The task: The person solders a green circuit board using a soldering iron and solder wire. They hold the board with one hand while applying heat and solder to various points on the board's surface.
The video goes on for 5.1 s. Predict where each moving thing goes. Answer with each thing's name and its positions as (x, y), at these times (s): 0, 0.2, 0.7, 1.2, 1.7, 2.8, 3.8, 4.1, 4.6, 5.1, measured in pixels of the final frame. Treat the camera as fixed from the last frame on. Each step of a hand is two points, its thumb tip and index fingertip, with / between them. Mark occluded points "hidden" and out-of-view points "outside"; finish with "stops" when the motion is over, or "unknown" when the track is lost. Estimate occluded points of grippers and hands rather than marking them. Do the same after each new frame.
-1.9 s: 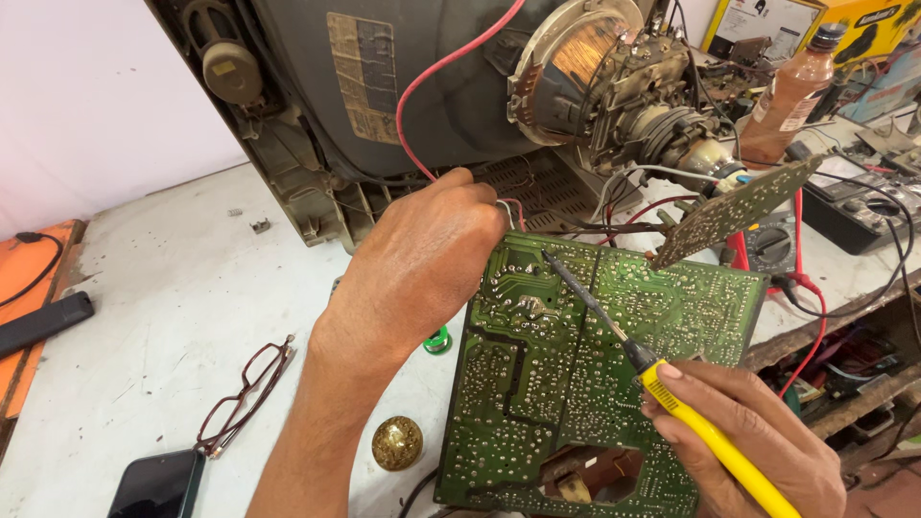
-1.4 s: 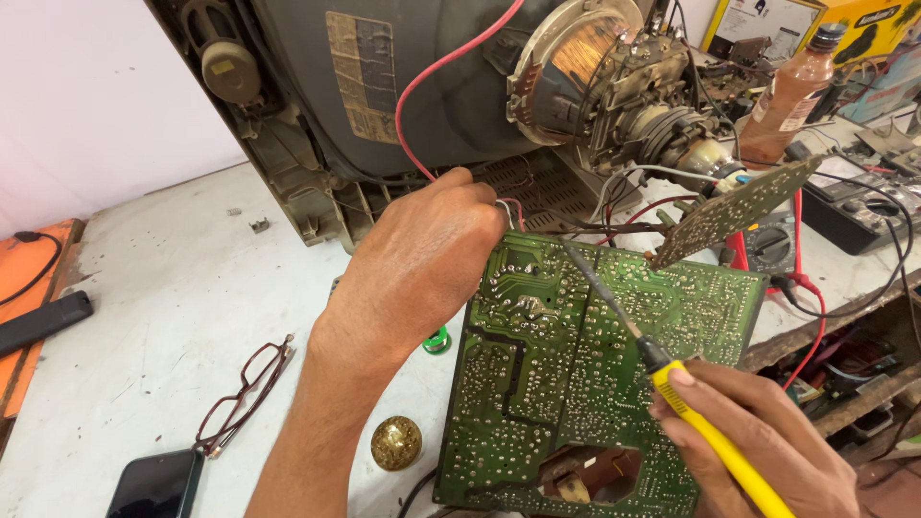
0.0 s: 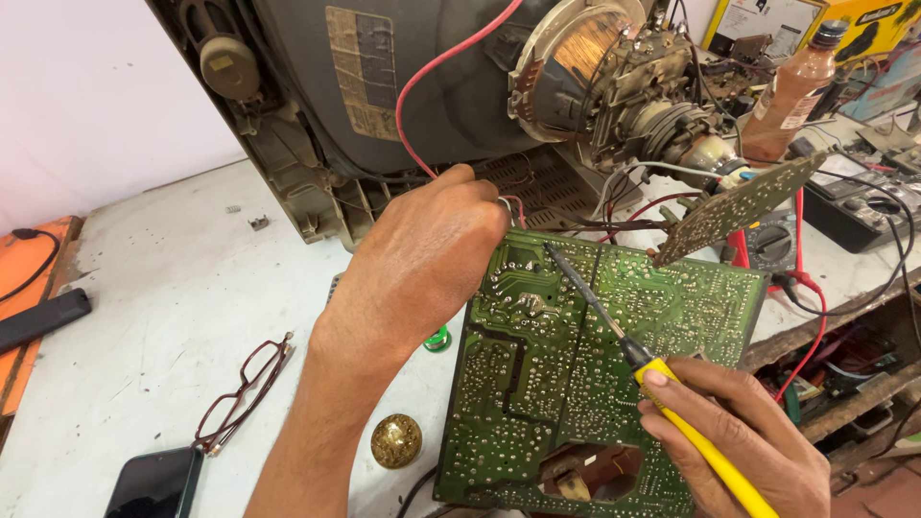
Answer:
yellow soldering iron: (661, 384) (660, 384) (667, 396) (710, 415) (736, 436) (764, 450) (760, 468) (797, 471) (884, 415) (855, 419)
left hand: (481, 239)/(474, 250) (483, 241)/(474, 251) (479, 239)/(475, 249) (487, 241)/(481, 248) (477, 235)/(486, 236) (464, 248)/(497, 224) (466, 227)/(492, 213) (469, 230)/(492, 215) (458, 231)/(494, 208) (487, 236)/(511, 212)
right hand: (654, 419)/(654, 378) (653, 417)/(653, 376) (670, 423)/(671, 388) (717, 421)/(728, 394) (758, 443)/(761, 411) (794, 451)/(790, 429) (777, 471)/(785, 459) (831, 476)/(832, 463) outside/(891, 412) (908, 402)/(868, 420)

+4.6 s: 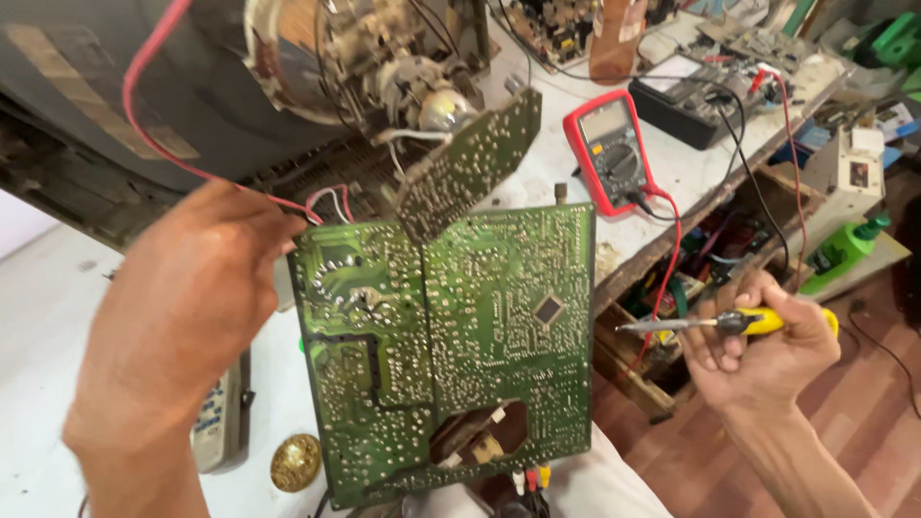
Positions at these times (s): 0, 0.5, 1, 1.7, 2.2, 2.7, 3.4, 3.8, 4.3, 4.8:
yellow soldering iron: (748, 322) (725, 332) (679, 360) (595, 493) (574, 501) (577, 502) (584, 472) (586, 463) stops
large green circuit board: (449, 350) (460, 351) (475, 357) (475, 357) (475, 357) (475, 357) (464, 359) (461, 354) (463, 347) (466, 348)
left hand: (259, 261)/(299, 225) (292, 259)/(312, 227) (456, 490)/(454, 451) outside/(255, 417) (285, 445)/(273, 354) (236, 369)/(225, 343) (256, 372)/(252, 269) (285, 349)/(265, 270) (301, 341)/(274, 269) (303, 341)/(282, 270)
right hand: (784, 296)/(753, 318) (763, 305)/(736, 331) (717, 351)/(688, 348) outside/(589, 497) outside/(568, 512) outside/(568, 511) (571, 507)/(587, 475) stops

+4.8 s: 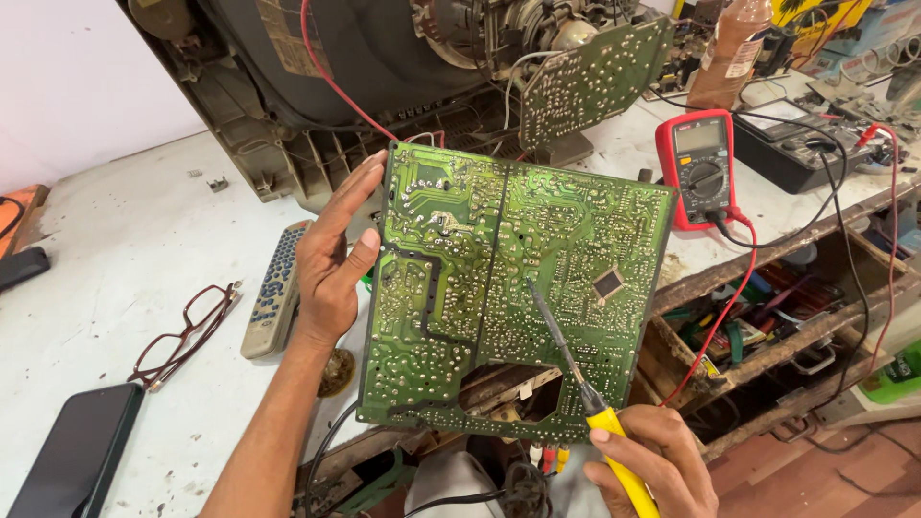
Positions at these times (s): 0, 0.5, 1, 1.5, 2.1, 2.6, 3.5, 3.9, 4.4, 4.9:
yellow soldering iron: (606, 424) (605, 430) (605, 445) (602, 435) (600, 432) (597, 428) (591, 427) (592, 426) (592, 428) (660, 396)
right hand: (582, 460)/(605, 428) (584, 459)/(608, 431) (602, 459)/(622, 423) (601, 454)/(610, 422) (598, 453)/(611, 420) (591, 454)/(605, 418) (585, 449)/(602, 414) (589, 451)/(601, 414) (587, 451)/(594, 417) (680, 387)/(677, 368)

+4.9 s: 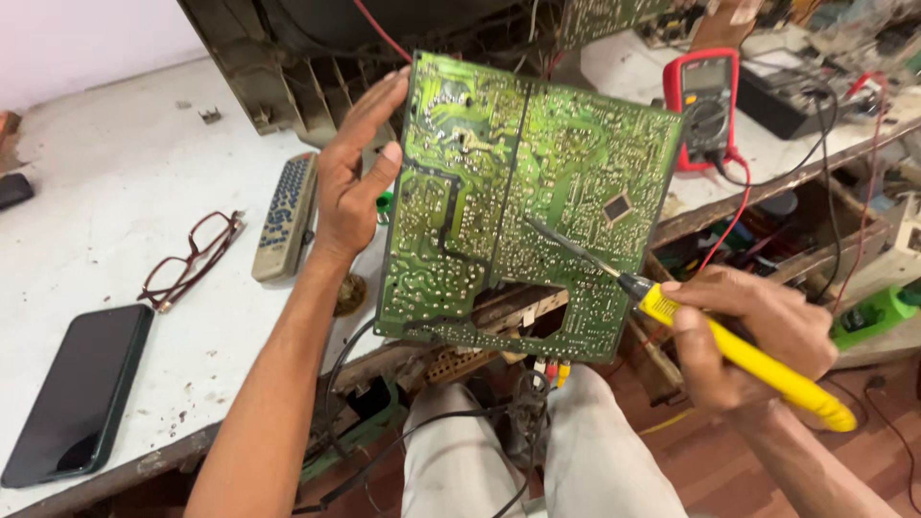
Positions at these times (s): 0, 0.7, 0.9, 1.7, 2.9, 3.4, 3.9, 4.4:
yellow soldering iron: (668, 308) (720, 238) (731, 190) (657, 229) (621, 260) (615, 247) (592, 253) (599, 283)
large green circuit board: (525, 209) (530, 222) (527, 224) (524, 228) (522, 211) (525, 206) (518, 212) (523, 214)
left hand: (400, 150)/(402, 85) (397, 153)/(402, 87) (397, 153)/(402, 90) (393, 153)/(398, 89) (404, 96)/(417, 28) (419, 100)/(439, 40) (414, 105)/(439, 54) (421, 107)/(448, 59)
right hand: (688, 299)/(686, 283) (775, 222)/(736, 244) (774, 159)/(738, 183) (686, 217)/(682, 207) (627, 258)/(636, 238) (620, 247)/(632, 222) (580, 261)/(607, 228) (597, 290)/(618, 262)

